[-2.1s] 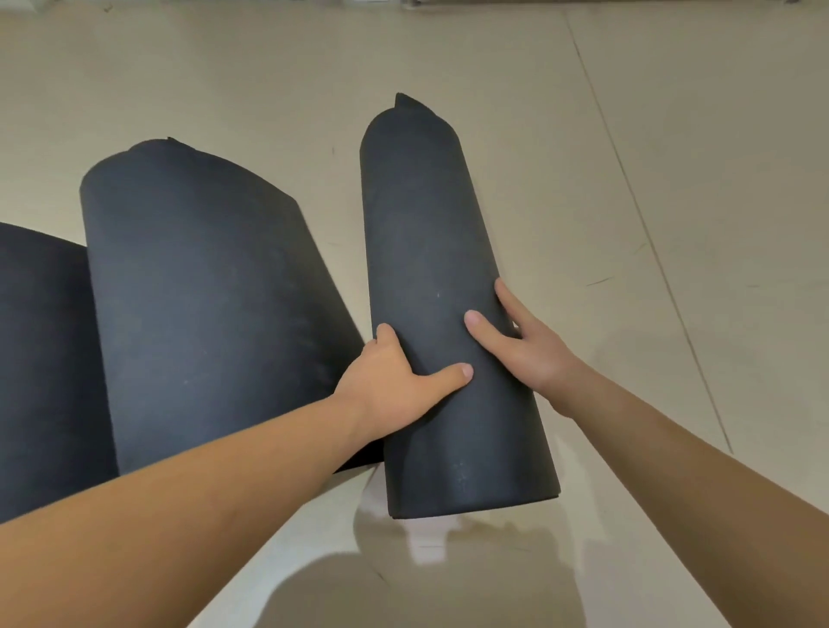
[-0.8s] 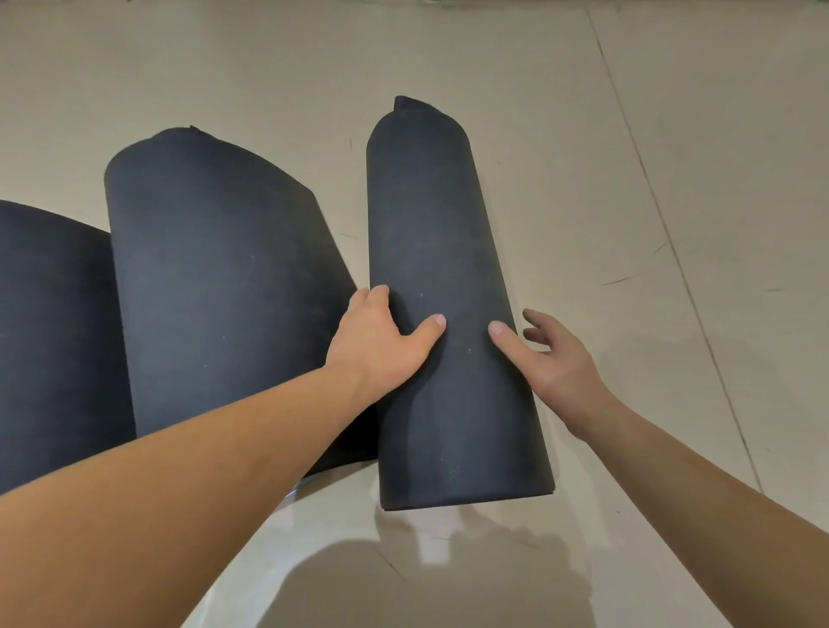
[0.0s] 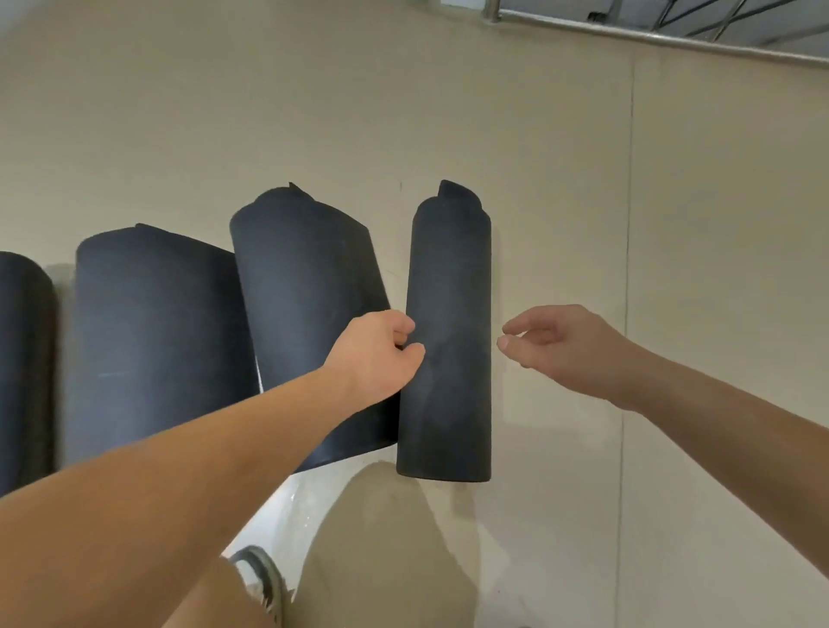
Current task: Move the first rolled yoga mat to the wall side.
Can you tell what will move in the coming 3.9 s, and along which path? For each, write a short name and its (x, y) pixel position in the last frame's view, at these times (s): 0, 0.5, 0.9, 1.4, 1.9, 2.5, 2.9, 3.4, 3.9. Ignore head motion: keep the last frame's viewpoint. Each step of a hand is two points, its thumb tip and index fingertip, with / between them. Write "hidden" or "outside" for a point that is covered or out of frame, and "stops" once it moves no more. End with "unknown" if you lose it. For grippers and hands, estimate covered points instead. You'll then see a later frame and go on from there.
black rolled yoga mat: (23, 363) (23, 363) (23, 363) (23, 363) (23, 363) (23, 363) (23, 363) (23, 363) outside

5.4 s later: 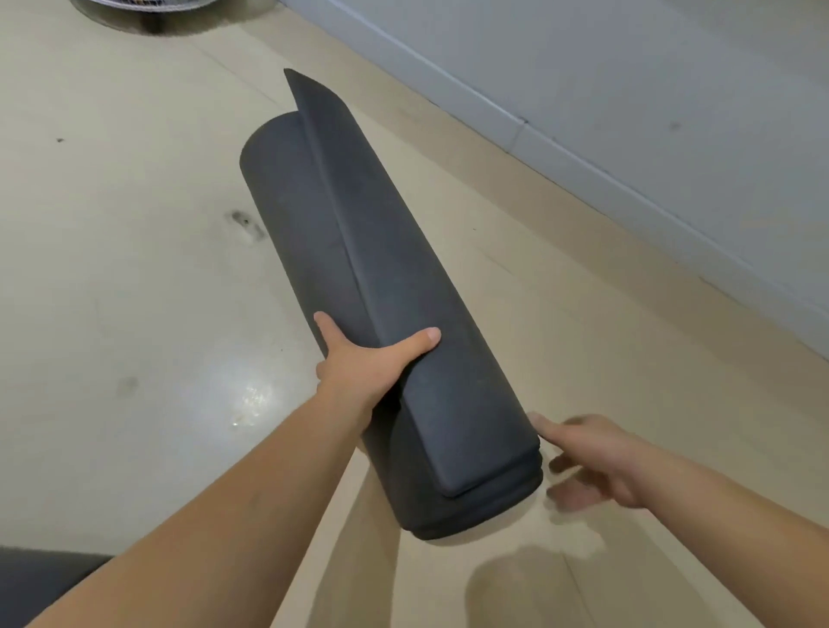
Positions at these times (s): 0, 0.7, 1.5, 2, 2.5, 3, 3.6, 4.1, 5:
black rolled yoga mat: (389, 311) (536, 390) (653, 449) (823, 521) outside outside outside outside outside
left hand: (445, 329)/(325, 311) (467, 453)/(539, 349) (463, 396)/(454, 286) (588, 419)/(574, 344) (673, 435)/(616, 394) (761, 447)/(696, 392) outside/(805, 367) outside outside
right hand: (521, 410)/(543, 435) (531, 483)/(557, 451) (605, 492)/(638, 356) (716, 562)/(754, 471) (733, 554)/(791, 480) outside outside outside outside

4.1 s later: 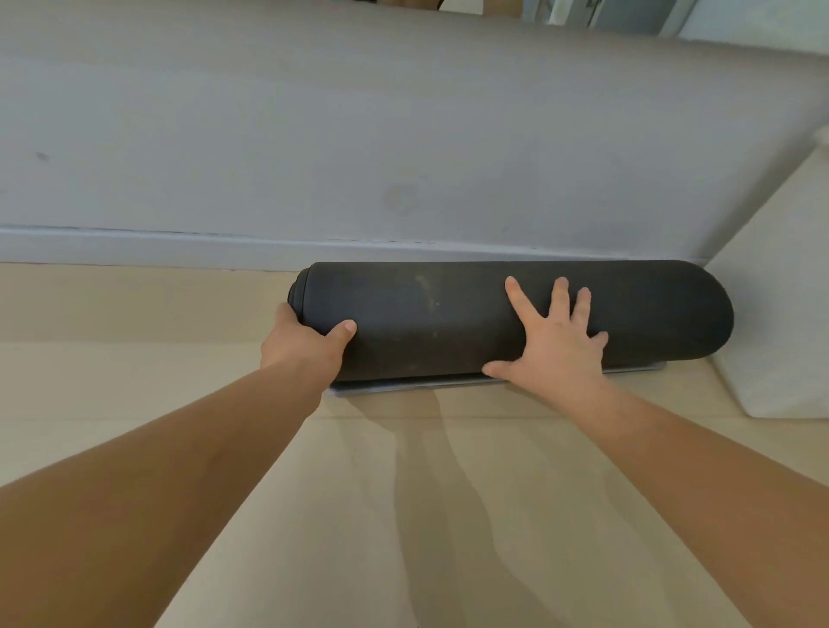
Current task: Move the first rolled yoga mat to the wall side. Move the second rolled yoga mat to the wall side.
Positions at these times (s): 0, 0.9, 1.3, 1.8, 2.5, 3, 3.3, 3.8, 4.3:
black rolled yoga mat: (508, 319) (568, 288) (580, 286) (571, 288) (477, 344) hidden hidden hidden hidden
left hand: (348, 314)/(308, 311) (390, 294)/(374, 292) (389, 296)/(390, 299) (373, 327)/(353, 306) (68, 528)/(80, 460) unknown
right hand: (482, 362)/(512, 273) (490, 328)/(521, 263) (488, 319)/(517, 261) (480, 313)/(512, 259) (119, 439)/(170, 430) unknown

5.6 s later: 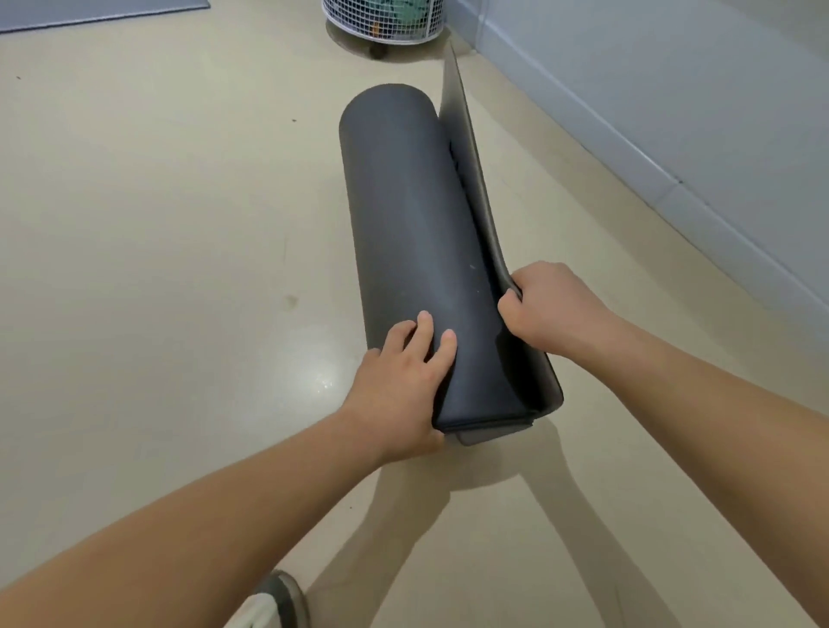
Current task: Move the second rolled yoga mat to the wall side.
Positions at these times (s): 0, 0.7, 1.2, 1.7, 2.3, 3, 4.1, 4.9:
black rolled yoga mat: (434, 259) (509, 296) (589, 339) (604, 355) (634, 389) (694, 455) outside outside
left hand: (443, 429)/(451, 328) (493, 362)/(447, 363) (499, 403)/(490, 316) (491, 384)/(430, 327) (456, 389)/(425, 285) (486, 383)/(456, 334) outside outside
right hand: (519, 294)/(532, 310) (570, 363)/(574, 382) (537, 432)/(538, 420) (533, 427)/(545, 313) (514, 434)/(554, 317) (583, 493)/(629, 360) outside outside

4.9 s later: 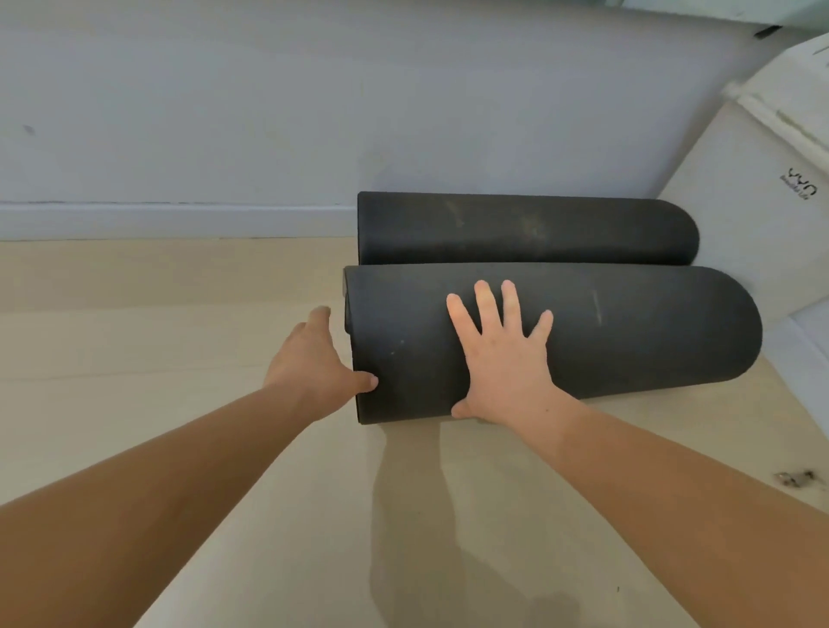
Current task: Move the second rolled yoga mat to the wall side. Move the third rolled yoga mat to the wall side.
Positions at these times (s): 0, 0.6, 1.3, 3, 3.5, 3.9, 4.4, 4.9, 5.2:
left hand: (373, 375)/(330, 314) (392, 361)/(372, 313) (372, 394)/(343, 346) unknown
right hand: (453, 405)/(454, 288) (449, 414)/(430, 297) (394, 390)/(392, 329) unknown

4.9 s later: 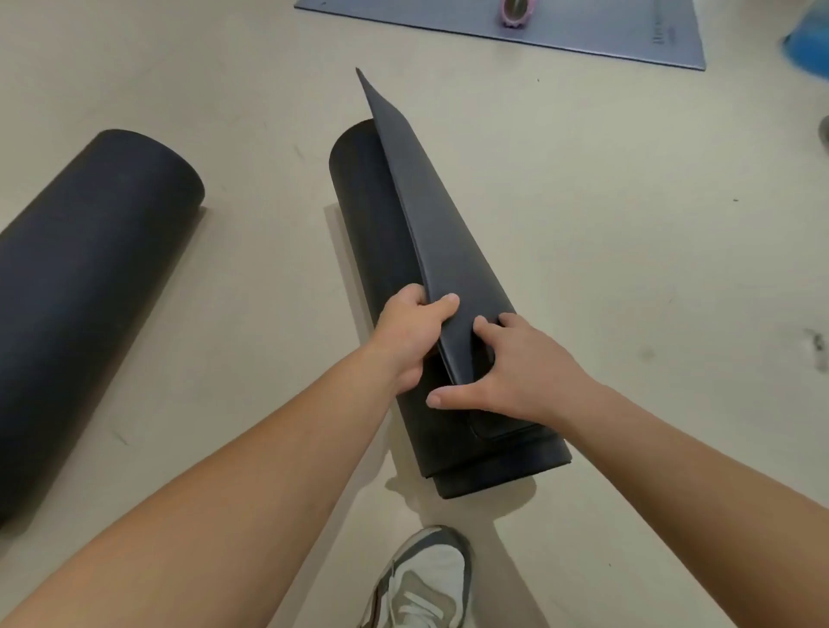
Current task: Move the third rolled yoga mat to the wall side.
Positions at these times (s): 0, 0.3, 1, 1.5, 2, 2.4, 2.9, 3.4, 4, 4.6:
black rolled yoga mat: (434, 298) (436, 300) (678, 347) (778, 411) (763, 395) (811, 427) outside outside outside outside
left hand: (457, 296)/(452, 297) (410, 321)/(366, 325) (651, 381)/(608, 321) (681, 426)/(670, 383) (648, 450)/(577, 406) (663, 479)/(603, 378) (646, 432)/(646, 317) (683, 410)/(702, 342) (748, 463)/(763, 405) outside
right hand: (430, 392)/(472, 328) (438, 380)/(477, 318) (673, 445)/(661, 458) (713, 469)/(714, 554) (667, 449)/(714, 535) (741, 489)/(671, 344) (696, 484)/(753, 366) (755, 491)/(815, 349) outside outside

